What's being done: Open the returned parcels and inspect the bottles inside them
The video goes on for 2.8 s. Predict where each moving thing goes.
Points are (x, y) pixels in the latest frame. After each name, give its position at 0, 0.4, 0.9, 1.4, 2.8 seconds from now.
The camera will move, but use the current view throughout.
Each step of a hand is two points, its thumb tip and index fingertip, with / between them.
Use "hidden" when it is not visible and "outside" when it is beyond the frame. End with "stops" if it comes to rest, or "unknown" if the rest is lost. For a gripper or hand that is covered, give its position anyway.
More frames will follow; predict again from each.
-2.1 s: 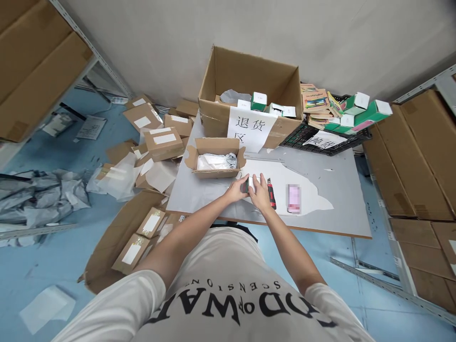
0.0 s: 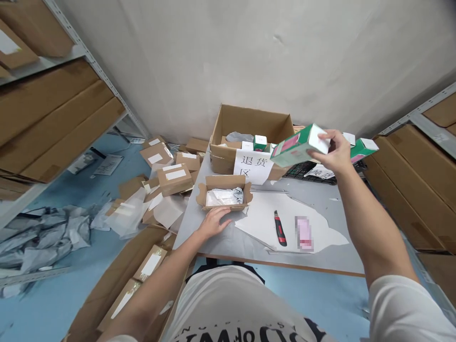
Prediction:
green and white product box: (299, 145) (242, 124) (237, 137) (239, 148) (236, 147)
open cardboard box with white wrapping: (225, 194) (225, 194) (225, 194) (225, 194) (171, 164)
right hand: (308, 152)/(317, 137) (246, 125)/(250, 114) (237, 143)/(239, 135) (243, 151)/(241, 147) (206, 163)/(204, 162)

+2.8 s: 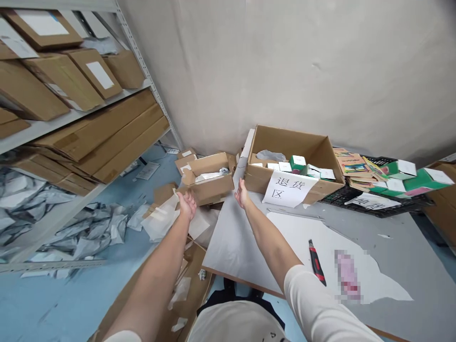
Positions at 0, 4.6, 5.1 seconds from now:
taped cardboard parcel with white label: hidden (143, 293) outside

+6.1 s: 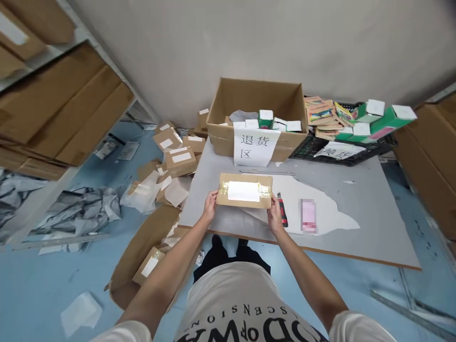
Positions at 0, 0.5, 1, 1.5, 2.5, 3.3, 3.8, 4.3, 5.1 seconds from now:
taped cardboard parcel with white label: (244, 191) (254, 197) (252, 199) (251, 198) (247, 200) (247, 197) (247, 198) (249, 194) (250, 200)
left hand: (210, 195)/(219, 192) (224, 200)/(230, 194) (230, 211)/(228, 195) (232, 212)/(230, 199) (229, 196)/(228, 194) (225, 205)/(223, 196) (230, 213)/(229, 202) (229, 204)/(229, 199) (233, 192)/(225, 201)
right hand: (273, 206)/(271, 193) (280, 213)/(278, 204) (265, 221)/(275, 203) (265, 218)/(266, 207) (267, 197)/(267, 203) (276, 203)/(273, 201) (262, 219)/(267, 204) (268, 212)/(268, 204) (268, 198)/(278, 209)

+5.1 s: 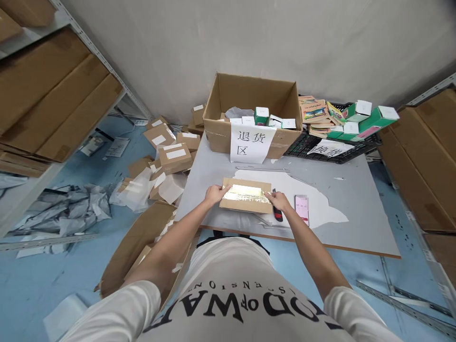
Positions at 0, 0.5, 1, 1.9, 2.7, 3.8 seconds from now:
left hand: (230, 188)/(222, 197) (224, 187)/(222, 187) (225, 211)/(226, 201) (226, 191)/(223, 200) (221, 217)/(221, 201) (227, 189)/(224, 195)
right hand: (264, 194)/(273, 204) (269, 194)/(268, 204) (262, 217)/(265, 202) (264, 193)/(266, 204) (263, 219)/(268, 202) (265, 194)/(267, 203)

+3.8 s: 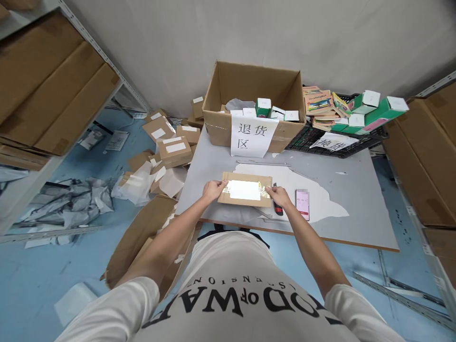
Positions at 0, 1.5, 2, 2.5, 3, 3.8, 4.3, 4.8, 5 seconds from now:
red and black utility knife: (278, 203) (272, 185) (231, 185) (232, 182) (237, 184) (283, 189) (298, 192) (281, 200) (281, 200)
left hand: (227, 183)/(224, 189) (243, 215)/(247, 202) (241, 213)/(246, 200) (240, 211)/(247, 200) (239, 210)/(247, 200) (239, 210)/(247, 200) (240, 214)/(247, 200) (239, 206)/(237, 187) (239, 210)/(247, 202)
right hand: (266, 188)/(268, 197) (272, 196)/(268, 181) (247, 191)/(234, 184) (246, 190)/(233, 184) (248, 188)/(235, 184) (300, 191)/(280, 188) (313, 203)/(302, 190) (284, 204)/(284, 194) (283, 205)/(283, 195)

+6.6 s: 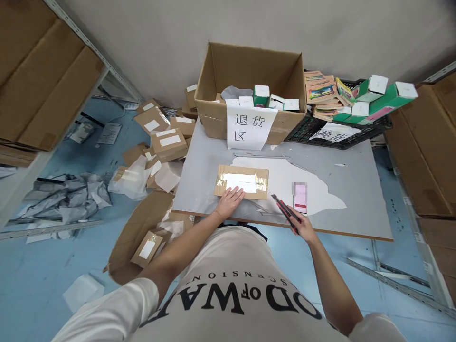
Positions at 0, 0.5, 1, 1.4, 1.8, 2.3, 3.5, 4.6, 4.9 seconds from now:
red and black utility knife: (286, 213) (275, 165) (252, 163) (261, 177) (255, 193) (275, 167) (270, 189) (273, 193) (274, 200)
left hand: (235, 200)/(246, 194) (236, 211)/(236, 203) (227, 196)/(233, 192) (218, 177)/(227, 172) (219, 164)/(234, 166) (205, 188)/(215, 188) (221, 167)/(217, 163) (243, 193)/(239, 176) (243, 193)/(237, 175)
right hand: (291, 217)/(288, 205) (276, 172)/(274, 169) (250, 165)/(250, 164) (262, 177)/(260, 176) (256, 198)/(254, 195) (273, 171)/(272, 169) (271, 193)/(269, 191) (274, 195)/(273, 196) (275, 201)/(275, 203)

